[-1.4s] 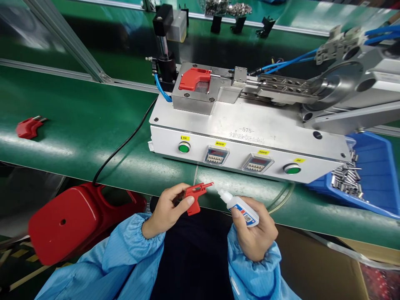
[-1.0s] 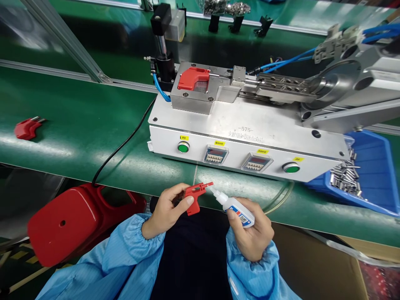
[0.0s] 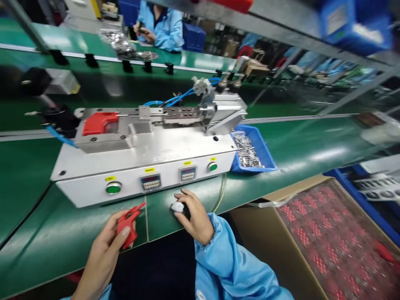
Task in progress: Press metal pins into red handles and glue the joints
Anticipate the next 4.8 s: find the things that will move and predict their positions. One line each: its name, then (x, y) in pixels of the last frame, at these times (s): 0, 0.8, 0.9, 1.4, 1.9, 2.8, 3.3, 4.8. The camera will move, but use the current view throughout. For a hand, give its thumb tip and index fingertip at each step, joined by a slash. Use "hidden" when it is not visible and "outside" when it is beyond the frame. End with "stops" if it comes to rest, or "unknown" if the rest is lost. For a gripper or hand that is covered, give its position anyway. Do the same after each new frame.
red plastic handle: (127, 225) (114, 226) (112, 225) (116, 214) (117, 212) (120, 210) (100, 111) (103, 112)
red plastic handle: (99, 122) (99, 122) (99, 122) (99, 122) (99, 122) (94, 69) (167, 143) (171, 143)
metal pin: hidden (251, 155) (252, 152) (144, 107) (130, 99) hidden hidden hidden
left hand: (132, 218)/(130, 209) (124, 223)/(119, 215) (122, 219)/(116, 213) (121, 210)/(121, 205) (121, 210)/(123, 204) (123, 210)/(123, 198) (97, 114)/(99, 108) (111, 178)/(116, 176)
right hand: (175, 212)/(174, 204) (242, 155)/(249, 156) (245, 150)/(253, 153) (145, 108)/(142, 107) (138, 102)/(126, 97) (116, 77)/(111, 76) (178, 145)/(174, 138) (213, 160)/(216, 157)

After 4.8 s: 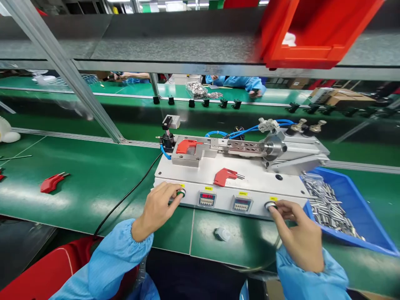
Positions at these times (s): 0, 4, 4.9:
red plastic handle: hidden outside (190, 236)
left hand: (179, 192)/(181, 191) (188, 247)/(193, 245) (189, 233)/(186, 233)

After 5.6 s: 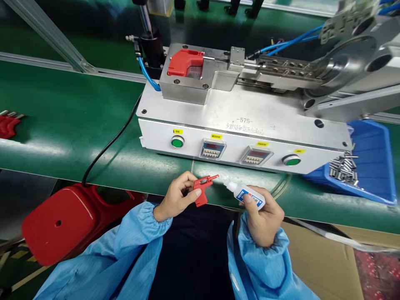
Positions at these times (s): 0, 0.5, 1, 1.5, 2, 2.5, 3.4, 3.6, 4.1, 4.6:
red plastic handle: (201, 188) (202, 189) (202, 189) (202, 188) (203, 190) (178, 182) (175, 172) (174, 169) (173, 166) (176, 168)
metal pin: hidden hidden hidden hidden hidden hidden outside (373, 88) (222, 48) hidden
left hand: (203, 187)/(196, 188) (202, 189)/(197, 189) (203, 189)/(198, 188) (203, 188)/(197, 188) (202, 190)/(197, 189) (181, 179)/(178, 168) (184, 173)/(178, 163) (181, 169)/(178, 159) (177, 168)/(177, 158) (180, 170)/(182, 160)
right hand: (243, 189)/(240, 191) (243, 188)/(241, 191) (243, 188)/(241, 190) (241, 189)/(239, 190) (245, 192)/(240, 189) (281, 208)/(278, 194) outside (391, 73)/(351, 83) (230, 46)/(218, 56) (199, 40)/(196, 46)

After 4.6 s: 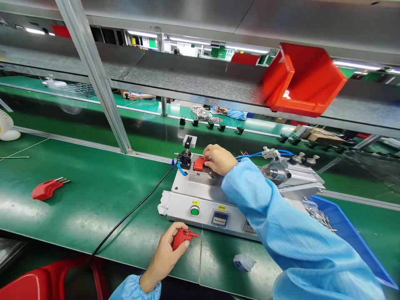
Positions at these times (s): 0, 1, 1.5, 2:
red plastic handle: (200, 163) (235, 205) stops
red plastic handle: (182, 238) (207, 165) (208, 169) (209, 175)
left hand: (186, 240)/(187, 229) (206, 165)/(204, 165) unknown
right hand: (204, 157)/(202, 159) (286, 244)/(276, 240) (269, 255)/(268, 250) (282, 240)/(276, 235)

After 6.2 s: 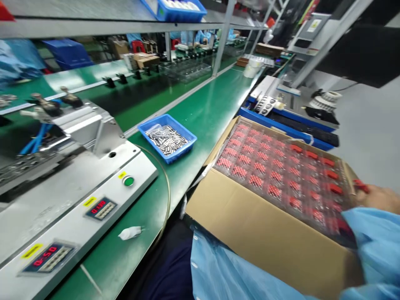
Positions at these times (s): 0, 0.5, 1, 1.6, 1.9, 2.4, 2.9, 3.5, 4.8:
white glue bottle: (131, 232) (131, 232) (131, 232) (122, 228) (120, 237) (120, 236) (120, 236) (119, 238) (120, 228)
red plastic handle: hidden (141, 268) outside (86, 278) (86, 281) (86, 281) (88, 279) (89, 278) outside

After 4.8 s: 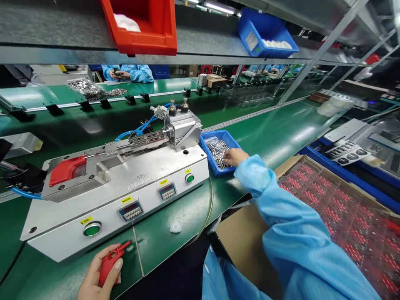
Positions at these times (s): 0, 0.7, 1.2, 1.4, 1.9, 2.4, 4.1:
red plastic handle: (111, 262) (116, 252) (111, 251) (109, 252) (108, 254) (106, 255) (53, 162)
metal pin: hidden (199, 143) (90, 138) (91, 137) (87, 139) (91, 140) hidden
left hand: (122, 255)/(117, 248) (123, 248)/(125, 237) (118, 249)/(121, 235) (118, 250)/(122, 236) (115, 252)/(121, 237) (116, 251)/(118, 240) (58, 223)/(71, 210)
right hand: (221, 158)/(223, 160) (195, 143)/(202, 139) (95, 134)/(87, 139) (97, 138)/(84, 136) (93, 140)/(84, 141) (93, 142)/(96, 146) (193, 181)/(195, 171)

